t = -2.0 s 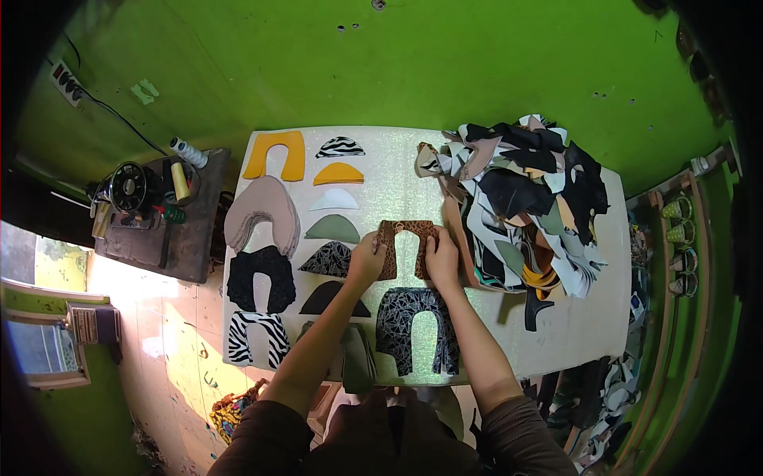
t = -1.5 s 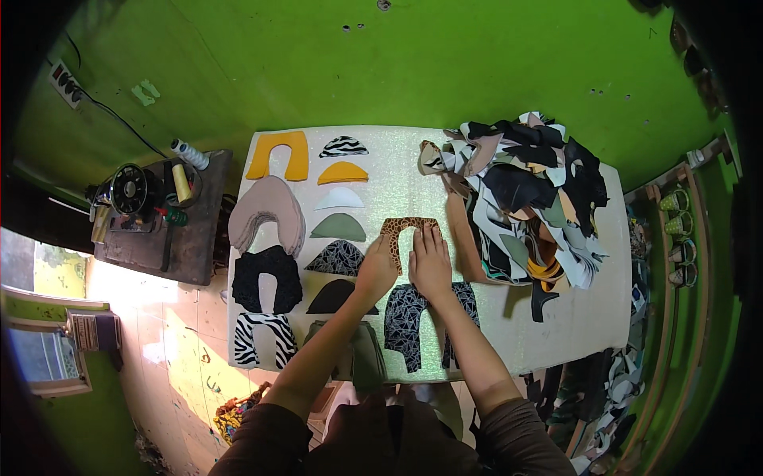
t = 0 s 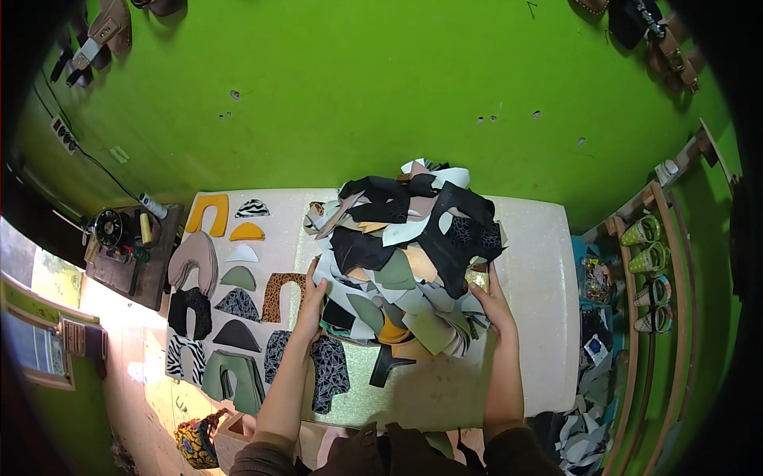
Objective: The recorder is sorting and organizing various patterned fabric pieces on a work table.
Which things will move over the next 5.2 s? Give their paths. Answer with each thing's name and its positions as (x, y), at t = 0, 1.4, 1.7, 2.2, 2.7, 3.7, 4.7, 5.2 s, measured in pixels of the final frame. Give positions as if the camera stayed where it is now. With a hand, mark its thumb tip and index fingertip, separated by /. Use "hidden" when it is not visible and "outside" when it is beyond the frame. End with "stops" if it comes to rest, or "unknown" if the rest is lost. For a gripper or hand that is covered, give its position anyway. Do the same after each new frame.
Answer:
cardboard box heaped with fabric pieces: (405, 262) (434, 263) (440, 263) stops
black U-shaped fabric pieces: (362, 250) (399, 251) (405, 261) (405, 260) (443, 273) (418, 334) (341, 300) (340, 328)
left hand: (325, 277)/(316, 260) (365, 255)/(358, 230) (376, 266)/(369, 239) (382, 263)/(383, 240) (420, 277)/(423, 271) (417, 308)/(418, 291) (332, 284)/(335, 272) (313, 280)/(351, 277)
right hand: (471, 282)/(487, 258) (423, 275)/(441, 235) (424, 290)/(429, 253) (436, 277)/(431, 263) (481, 265)/(480, 260) (437, 307)/(431, 293) (470, 276)/(471, 268) (381, 319)/(378, 305)

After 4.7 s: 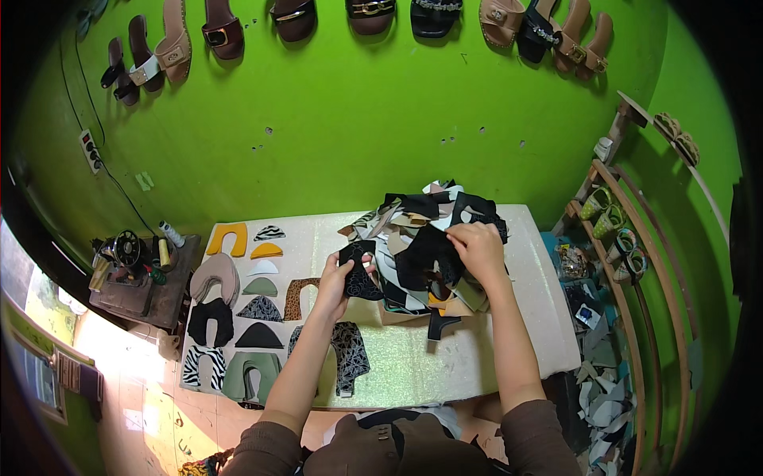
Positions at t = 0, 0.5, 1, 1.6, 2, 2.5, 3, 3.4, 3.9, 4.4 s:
black U-shaped fabric pieces: (360, 269) (365, 276) (375, 274) (359, 257) (382, 274) (359, 259) (357, 260) (379, 272) (372, 281) (374, 289)
left hand: (351, 262)/(352, 254) (337, 257)/(365, 257) (363, 261)/(372, 261) (348, 240)/(359, 241) (362, 238)/(384, 245) (361, 245)/(366, 245) (346, 237)/(365, 243) (354, 237)/(386, 251) (379, 269)/(384, 276) (353, 275)/(363, 280)
right hand: (452, 237)/(451, 232) (395, 258)/(390, 253) (394, 257)/(393, 249) (447, 240)/(448, 236) (398, 253)/(393, 248) (416, 247)/(414, 236) (424, 253)/(417, 243) (391, 256)/(388, 251) (388, 283)/(383, 268) (396, 282)/(385, 270)

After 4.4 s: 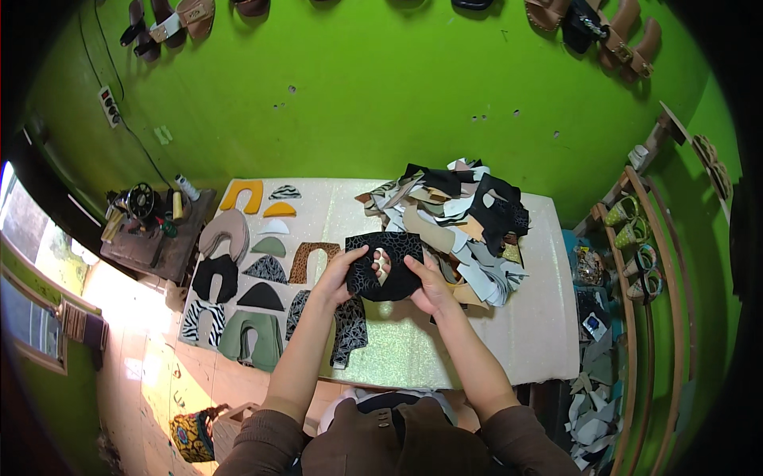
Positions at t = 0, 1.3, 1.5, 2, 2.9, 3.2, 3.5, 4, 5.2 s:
black U-shaped fabric pieces: (384, 262) (230, 281) (226, 278) (226, 275) (223, 275) (224, 273) (224, 272) (217, 275) (217, 275)
left hand: (364, 245)/(374, 250) (221, 282)/(226, 280) (214, 279)/(215, 277) (213, 282)/(212, 275) (225, 283)/(225, 260) (225, 280)/(225, 259) (227, 286)/(225, 265) (231, 292)/(229, 274) (385, 293)/(382, 269)
right hand: (407, 257)/(398, 244) (250, 286)/(251, 275) (241, 284)/(245, 272) (243, 287)/(250, 267) (231, 279)/(226, 255) (231, 281)/(231, 258) (229, 289)/(232, 265) (242, 298)/(248, 277) (414, 298)/(411, 285)

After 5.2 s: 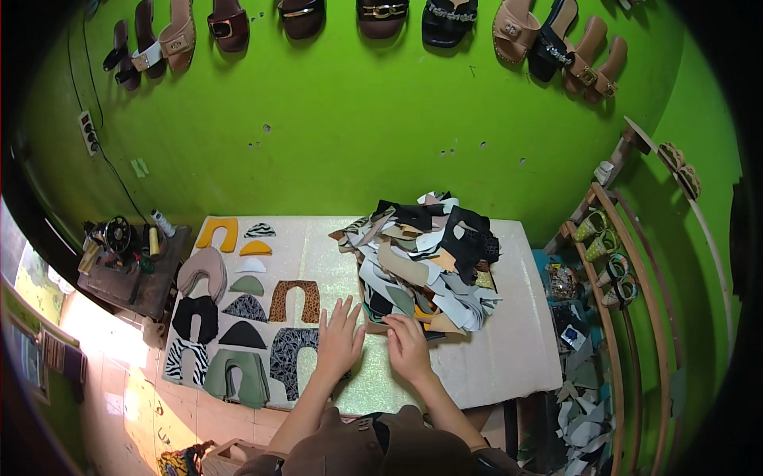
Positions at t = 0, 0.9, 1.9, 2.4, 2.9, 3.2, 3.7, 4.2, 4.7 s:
grey U-shaped fabric stack: (459, 303) (449, 303) (431, 280) (381, 290) (380, 287) (382, 294) (380, 288) (385, 293) (390, 290)
left hand: (363, 328)/(358, 306) (426, 308)/(425, 300) (422, 313)/(417, 271) (362, 266)/(382, 266) (376, 287)/(385, 279) (368, 287)/(377, 280) (370, 289)/(381, 283) (374, 291)/(383, 283) (391, 301)/(397, 291)
right hand: (391, 331)/(387, 319) (461, 300)/(460, 292) (443, 263)/(432, 249) (418, 285)/(414, 267) (383, 301)/(390, 284) (396, 296)/(388, 293) (378, 309)/(391, 285) (395, 298)/(398, 285) (396, 295)/(402, 293)

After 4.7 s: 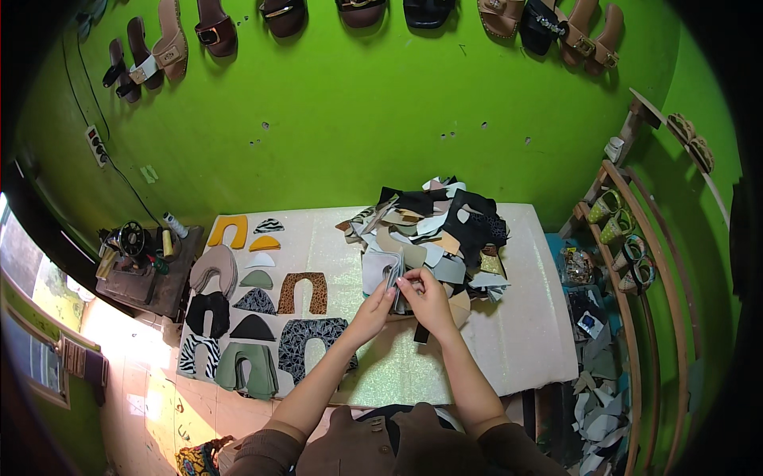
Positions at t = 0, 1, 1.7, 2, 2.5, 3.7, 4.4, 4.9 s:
grey U-shaped fabric stack: (389, 276) (385, 277) (388, 286) (389, 286) (388, 287) (389, 288) (391, 283) (390, 295)
left hand: (393, 288)/(401, 278) (381, 286)/(396, 287) (378, 286)/(391, 283) (377, 286)/(393, 285) (378, 287)/(391, 286) (378, 291)/(392, 290) (396, 298)/(403, 295) (386, 299)/(389, 295)
right hand: (398, 281)/(406, 279) (388, 293)/(398, 286) (400, 294)/(406, 288) (395, 298)/(402, 290) (398, 289)/(405, 288) (395, 293)/(405, 290) (400, 291)/(409, 291) (391, 312)/(392, 268)

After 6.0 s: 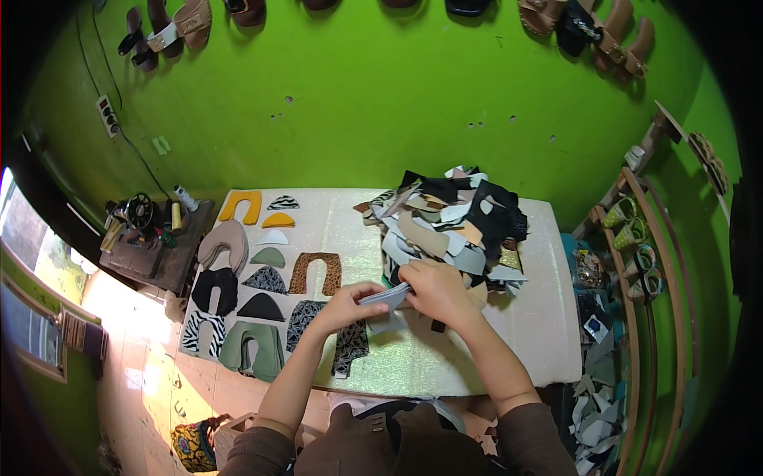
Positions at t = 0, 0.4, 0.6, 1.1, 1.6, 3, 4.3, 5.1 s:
grey U-shaped fabric stack: (386, 299) (330, 295) (312, 282) (322, 240) (325, 234) (329, 229) (330, 202) (329, 204)
left hand: (389, 309)/(387, 292) (323, 289)/(330, 292) (298, 278)/(304, 279) (304, 240)/(311, 239) (312, 241)/(305, 228) (322, 236)/(320, 220) (326, 209)/(320, 191) (315, 268)/(315, 259)
right hand: (407, 290)/(405, 278) (343, 302)/(340, 284) (332, 282)/(327, 273) (340, 241)/(338, 237) (353, 239)/(358, 230) (337, 236)/(341, 220) (340, 210)/(350, 190) (326, 272)/(329, 261)

